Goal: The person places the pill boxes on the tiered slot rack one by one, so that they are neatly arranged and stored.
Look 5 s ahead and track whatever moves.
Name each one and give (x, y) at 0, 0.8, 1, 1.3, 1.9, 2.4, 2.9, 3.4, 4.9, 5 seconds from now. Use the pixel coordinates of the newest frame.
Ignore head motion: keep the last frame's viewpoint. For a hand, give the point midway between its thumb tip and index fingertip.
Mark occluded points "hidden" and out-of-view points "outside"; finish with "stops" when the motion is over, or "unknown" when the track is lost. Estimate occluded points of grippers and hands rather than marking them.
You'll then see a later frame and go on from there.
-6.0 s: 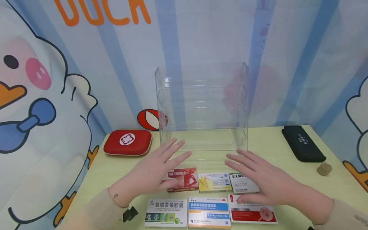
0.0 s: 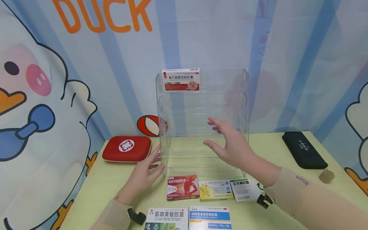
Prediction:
blue and white pill box: (210, 220) (210, 220) (210, 220) (210, 220) (210, 220) (211, 218) (211, 208) (214, 166) (226, 64) (226, 61)
right hand: (203, 129) (213, 179) (212, 191) (213, 204) (213, 206) (214, 204) (216, 191) (223, 157) (237, 65) (238, 62)

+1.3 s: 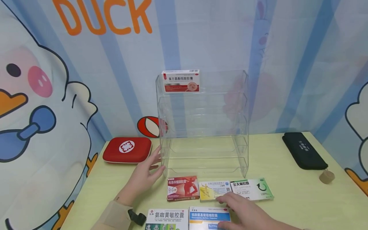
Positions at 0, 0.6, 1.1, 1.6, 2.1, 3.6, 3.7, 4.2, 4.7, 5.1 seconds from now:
blue and white pill box: (210, 220) (210, 220) (211, 218) (211, 208) (214, 166) (226, 65) (225, 62) (228, 59) (225, 71) (225, 77)
right hand: (213, 204) (213, 207) (214, 205) (216, 192) (223, 158) (237, 66) (237, 63) (239, 59) (233, 70) (232, 74)

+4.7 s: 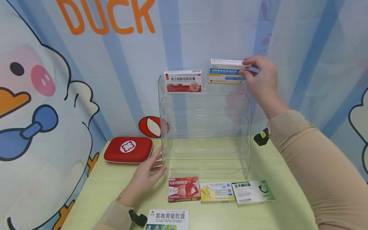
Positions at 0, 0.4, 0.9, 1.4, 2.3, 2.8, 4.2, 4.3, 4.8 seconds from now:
blue and white pill box: (228, 72) (227, 78) stops
right hand: (236, 71) (234, 75) (233, 76) (235, 76) (212, 131) (197, 167) (181, 211) (181, 211) (183, 208)

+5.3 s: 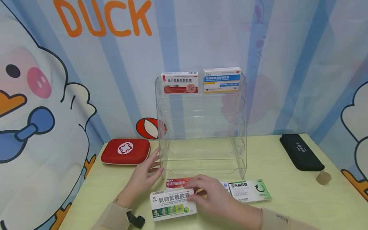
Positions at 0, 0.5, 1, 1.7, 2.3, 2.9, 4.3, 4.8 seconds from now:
white pill box with green picture strip: (173, 204) (182, 160) (195, 120) (192, 96) (184, 102) (183, 105) stops
right hand: (184, 188) (195, 152) (208, 119) (204, 97) (195, 101) (194, 103) (222, 144) (241, 161)

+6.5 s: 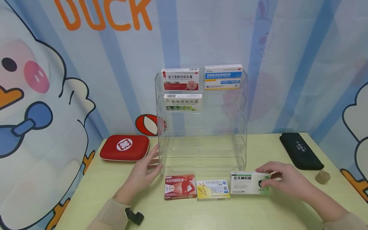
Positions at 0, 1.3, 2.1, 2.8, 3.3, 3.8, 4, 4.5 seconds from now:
white and green pill box with black swirl: (250, 183) (233, 95) (228, 90) (222, 99) (221, 101) stops
right hand: (252, 173) (242, 98) (233, 91) (227, 97) (226, 99) (227, 98) (226, 103) (220, 133)

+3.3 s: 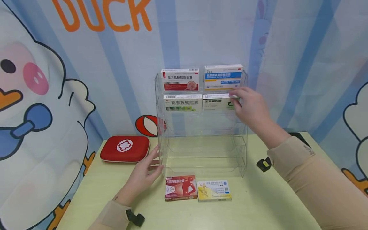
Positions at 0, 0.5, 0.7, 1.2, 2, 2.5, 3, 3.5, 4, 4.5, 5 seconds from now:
yellow and white pill box: (214, 190) (214, 190) (214, 190) (214, 190) (214, 190) (214, 190) (216, 191) (214, 175) (202, 141) (190, 120) (185, 120)
right hand: (226, 99) (227, 98) (226, 103) (221, 133) (216, 174) (217, 182) (219, 182) (220, 168) (210, 139) (199, 120) (193, 119)

